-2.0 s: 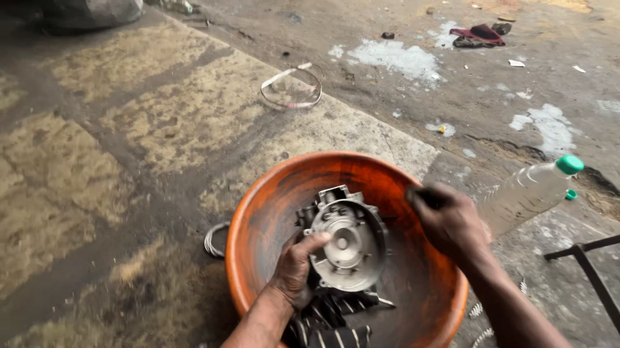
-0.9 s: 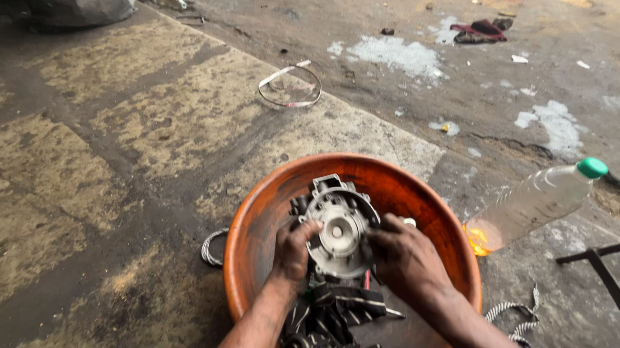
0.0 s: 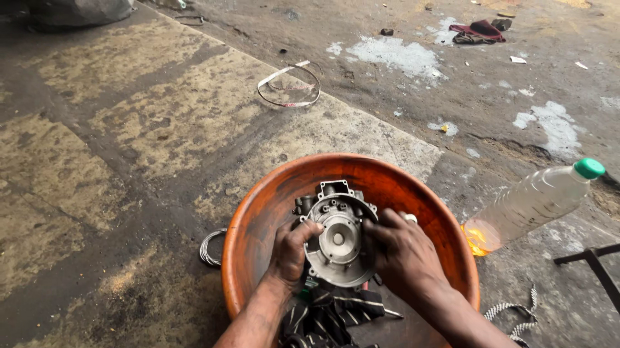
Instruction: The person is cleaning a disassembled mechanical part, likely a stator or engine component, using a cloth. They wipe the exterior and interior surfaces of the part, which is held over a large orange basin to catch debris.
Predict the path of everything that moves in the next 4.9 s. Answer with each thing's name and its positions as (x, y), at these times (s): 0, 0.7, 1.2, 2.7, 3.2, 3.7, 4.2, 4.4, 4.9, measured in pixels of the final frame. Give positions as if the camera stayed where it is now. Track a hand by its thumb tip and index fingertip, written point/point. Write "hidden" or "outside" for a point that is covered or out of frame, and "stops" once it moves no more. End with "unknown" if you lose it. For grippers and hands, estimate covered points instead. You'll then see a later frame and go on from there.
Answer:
right hand: (370, 238)/(366, 233) (373, 251)/(363, 240) (365, 242)/(359, 236) (366, 250)/(361, 246) (362, 269)/(353, 258) (364, 235)/(360, 227) (358, 247)/(356, 240) (358, 243)/(359, 239) (361, 242)/(363, 232)

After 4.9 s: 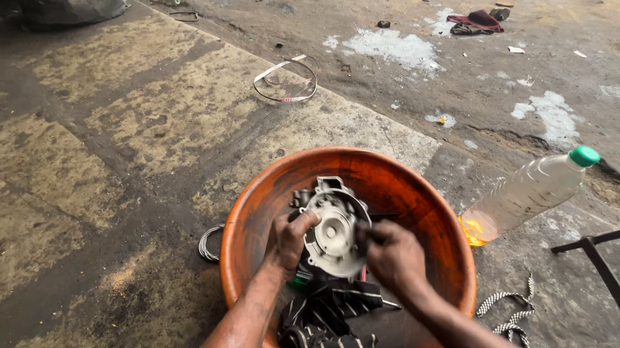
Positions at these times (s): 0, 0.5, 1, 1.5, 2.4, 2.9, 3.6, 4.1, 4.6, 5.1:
right hand: (358, 233)/(360, 223) (359, 246)/(356, 235) (361, 230)/(363, 231) (359, 233)/(359, 224) (364, 239)/(358, 232) (360, 242)/(355, 230) (360, 245)/(353, 237) (356, 248)/(349, 230) (362, 247)/(349, 231) (362, 254)/(352, 229)

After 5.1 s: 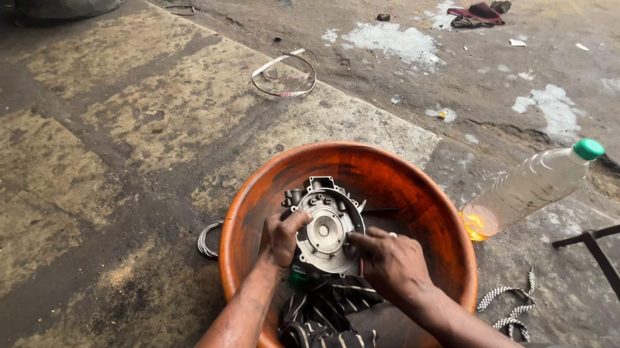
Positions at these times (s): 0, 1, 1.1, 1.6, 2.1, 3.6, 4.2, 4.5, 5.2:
round silver metal engine housing: (324, 228) (327, 230) (325, 230) (326, 228) (329, 229) (328, 228) (330, 226) (330, 231) (325, 213)
left hand: (306, 214)/(315, 218) (308, 219)/(316, 223) (307, 216)/(315, 221) (305, 214)/(315, 218) (306, 215)/(317, 220) (311, 215)/(316, 223) (315, 216)/(315, 229) (319, 221)/(319, 228) (313, 215)/(308, 206)
right hand: (361, 251)/(350, 227) (356, 243)/(350, 229) (355, 245)/(349, 232) (360, 244)/(352, 231) (356, 231)/(354, 221) (358, 239)/(353, 232) (355, 232)/(352, 231) (356, 231)/(356, 227) (336, 251)/(336, 246)

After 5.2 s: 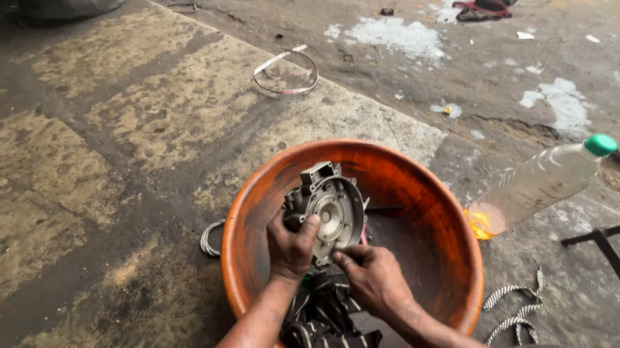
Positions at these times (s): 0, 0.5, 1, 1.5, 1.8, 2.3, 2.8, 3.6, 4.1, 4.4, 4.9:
round silver metal engine housing: (327, 214) (321, 209) (324, 209) (324, 201) (312, 223) (317, 236) (319, 232) (323, 230) (325, 238) (319, 245) (327, 249)
black cloth with white stripes: (327, 309) (327, 309) (327, 309) (327, 309) (333, 307) (380, 269) (335, 298) (333, 299) (400, 289) (384, 296) (384, 296)
left hand: (314, 216)/(310, 206) (308, 216)/(302, 199) (311, 214)/(310, 207) (313, 204)/(311, 195) (300, 203)/(302, 205) (311, 219)/(300, 207) (308, 224)/(300, 210) (314, 223)/(310, 213) (317, 259)/(289, 203) (305, 219)/(306, 213) (316, 217)/(315, 211)
right hand: (340, 251)/(339, 246) (340, 244)/(344, 240) (330, 251)/(332, 249) (391, 268)/(376, 265) (364, 342)/(359, 322) (413, 211)/(414, 210) (354, 284)/(334, 263) (329, 288)/(313, 272) (448, 260)/(430, 255) (439, 196)/(422, 203) (340, 241)/(342, 237)

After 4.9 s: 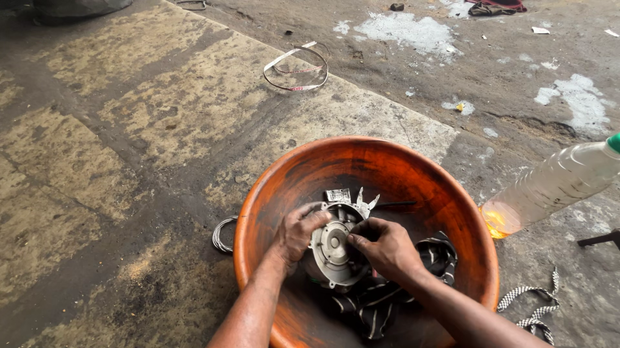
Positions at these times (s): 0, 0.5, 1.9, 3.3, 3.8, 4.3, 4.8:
left hand: (326, 213)/(325, 207) (322, 213)/(324, 216) (327, 214)/(328, 222) stops
right hand: (350, 236)/(351, 232) (347, 248)/(350, 243) (348, 247)/(349, 240) (345, 247)/(352, 238) (346, 253)/(349, 246) (341, 251)/(346, 247) (342, 247)/(345, 239)

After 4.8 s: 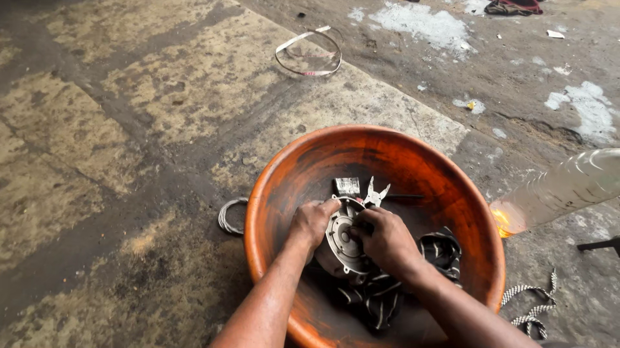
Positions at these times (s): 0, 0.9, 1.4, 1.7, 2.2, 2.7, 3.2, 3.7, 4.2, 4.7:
right hand: (354, 233)/(357, 226) (353, 235)/(355, 226) (357, 232)/(360, 223) (355, 237)/(358, 225) (352, 230)/(362, 222) (360, 241)/(358, 234) (360, 236)/(360, 230) (357, 237)/(356, 231) (357, 235)/(361, 227) (348, 245)/(352, 238)

